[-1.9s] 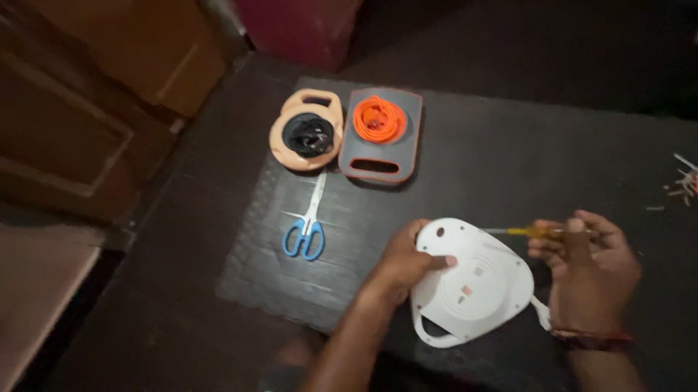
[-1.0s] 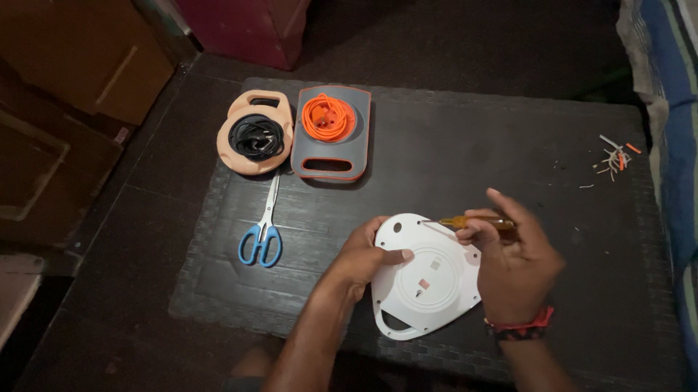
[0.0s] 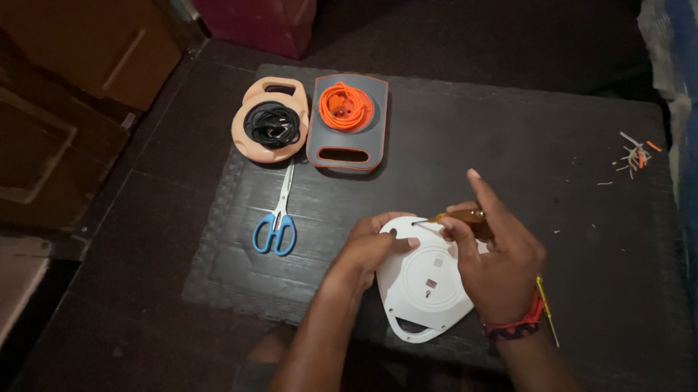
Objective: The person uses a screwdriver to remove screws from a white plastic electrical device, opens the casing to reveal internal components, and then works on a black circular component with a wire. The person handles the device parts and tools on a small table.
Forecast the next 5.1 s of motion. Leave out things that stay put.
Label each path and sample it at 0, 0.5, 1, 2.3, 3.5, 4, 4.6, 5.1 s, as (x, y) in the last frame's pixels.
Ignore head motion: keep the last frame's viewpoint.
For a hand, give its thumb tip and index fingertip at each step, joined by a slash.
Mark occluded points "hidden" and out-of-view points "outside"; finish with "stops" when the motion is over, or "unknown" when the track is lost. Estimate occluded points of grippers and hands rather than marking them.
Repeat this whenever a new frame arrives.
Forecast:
amber-handled screwdriver: (453, 218) (444, 220) (432, 220) hidden (426, 221) (427, 220) stops
right hand: (451, 217)/(472, 173) (436, 222)/(451, 181) (416, 222)/(421, 187) (417, 226)/(414, 200) (414, 223)/(416, 199) (423, 218)/(416, 197) (427, 222)/(423, 198) (419, 220)/(420, 201)

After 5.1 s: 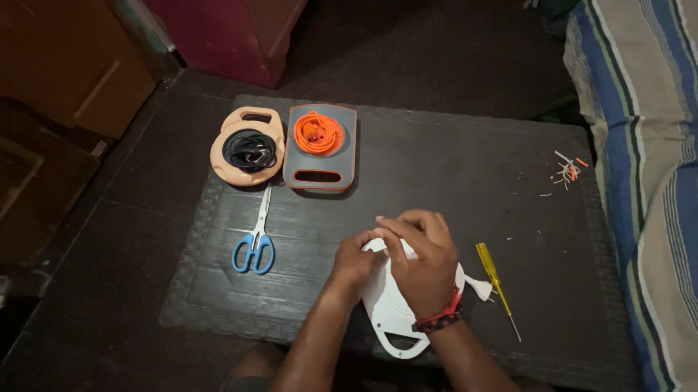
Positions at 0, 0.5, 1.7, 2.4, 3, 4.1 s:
white plastic extension cord reel: (399, 298) (405, 297) (409, 296) (405, 300) (396, 269) (398, 277)
amber-handled screwdriver: (392, 228) (395, 228) (400, 230) (459, 231) (460, 217) (400, 220)
left hand: (387, 249)/(390, 237) (391, 257)/(391, 236) (396, 263)/(393, 235) (404, 254)/(380, 220) (405, 260)/(368, 235) (402, 255)/(389, 234)
right hand: (382, 230)/(382, 214) (399, 222)/(391, 201) (404, 225)/(401, 200) (487, 209)/(481, 196) (479, 207)/(484, 185) (406, 220)/(413, 199)

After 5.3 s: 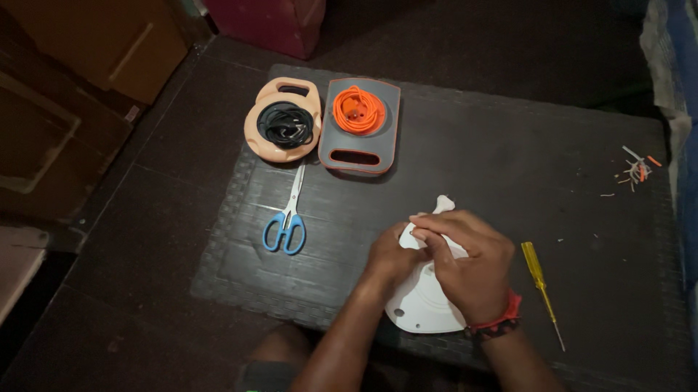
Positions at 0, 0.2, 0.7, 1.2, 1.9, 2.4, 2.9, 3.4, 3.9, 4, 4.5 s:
white plastic extension cord reel: (432, 280) (434, 284) (436, 283) (436, 283) (451, 270) (445, 268) (448, 267) (446, 267) (449, 267) (448, 267) (443, 265)
amber-handled screwdriver: (412, 240) (406, 244) (431, 232) (428, 230) (441, 230) (427, 232) (437, 229) (428, 231) (424, 234) (422, 233) (412, 239)
left hand: (432, 250)/(426, 229) (427, 239)/(429, 227) (439, 256)/(429, 240) (434, 250)/(424, 235) (444, 245)/(429, 224) (441, 241)/(425, 218) (444, 241)/(426, 218) (441, 238)/(426, 219) (437, 239)/(424, 218) (433, 241)/(419, 220) (425, 243)/(412, 221)
right hand: (422, 232)/(417, 216) (412, 240)/(395, 223) (432, 226)/(438, 208) (439, 235)/(423, 212) (437, 226)/(457, 210) (430, 228)/(439, 212) (445, 223)/(449, 210) (440, 228)/(438, 211) (435, 235)/(422, 215) (429, 234)/(422, 212) (414, 244)/(411, 222)

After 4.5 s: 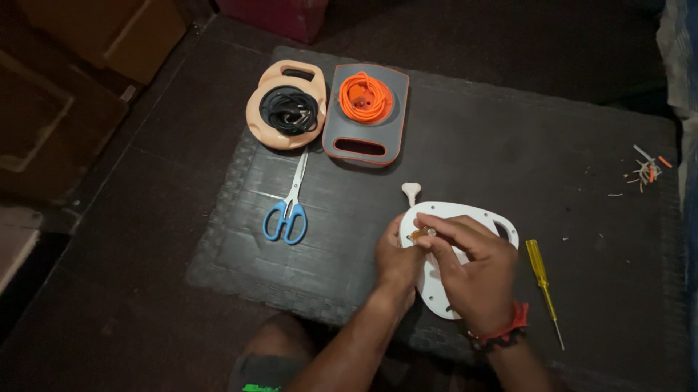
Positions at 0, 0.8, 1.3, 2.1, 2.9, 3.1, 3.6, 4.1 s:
amber-handled screwdriver: (422, 233) (435, 231) (436, 235) (442, 233) stops
left hand: (432, 236)/(419, 213) (451, 235)/(432, 210) (445, 234)/(428, 210) (448, 237)/(430, 214) stops
right hand: (424, 238)/(422, 215) (449, 233)/(434, 209) (436, 239)/(437, 219) (454, 235)/(442, 212) (454, 242)/(436, 220) (448, 237)/(441, 219) (455, 233)/(444, 213) (444, 243)/(445, 224)

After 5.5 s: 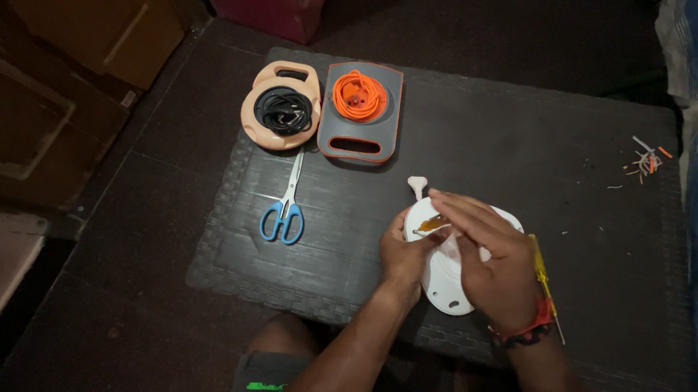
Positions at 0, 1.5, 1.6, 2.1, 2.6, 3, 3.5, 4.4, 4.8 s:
amber-handled screwdriver: (434, 223) (427, 228) (433, 222) (432, 222) (430, 224) (431, 222) (460, 214) (471, 214) (464, 213)
left hand: (448, 229)/(427, 207) (444, 228)/(422, 207) (446, 227)/(426, 207) (445, 227)/(426, 205) (445, 228)/(425, 206) (443, 227)/(424, 207) (441, 235)/(393, 204) (446, 277)/(419, 227) (427, 286)/(418, 222)
right hand: (454, 229)/(438, 203) (433, 229)/(427, 215) (444, 224)/(434, 202) (444, 226)/(432, 203) (433, 235)/(430, 211) (434, 228)/(427, 204) (483, 204)/(477, 175) (492, 199)/(500, 172) (480, 205)/(489, 175)

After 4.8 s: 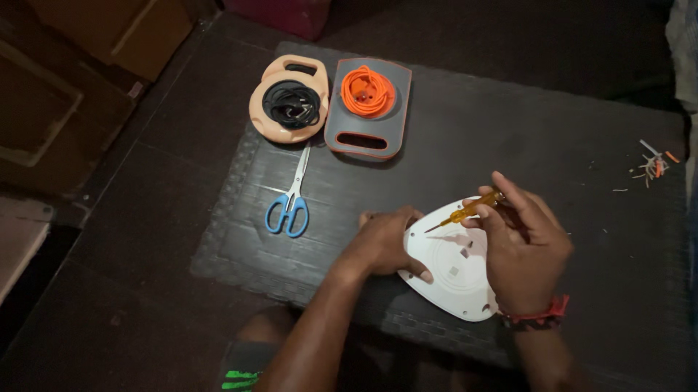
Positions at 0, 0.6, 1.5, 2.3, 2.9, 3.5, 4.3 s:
amber-handled screwdriver: (467, 211) (491, 212) (492, 207) (460, 212) (453, 213) (452, 212) (446, 212)
left hand: (427, 284)/(420, 221) (445, 264)/(421, 223) (453, 258)/(439, 217) (453, 253)/(440, 219) (449, 247)/(436, 218) stops
right hand: (482, 204)/(492, 174) (502, 195)/(521, 175) (504, 197)/(525, 177) (460, 213)/(471, 193) (452, 214)/(461, 197) (456, 214)/(464, 199) (452, 212)/(450, 194)

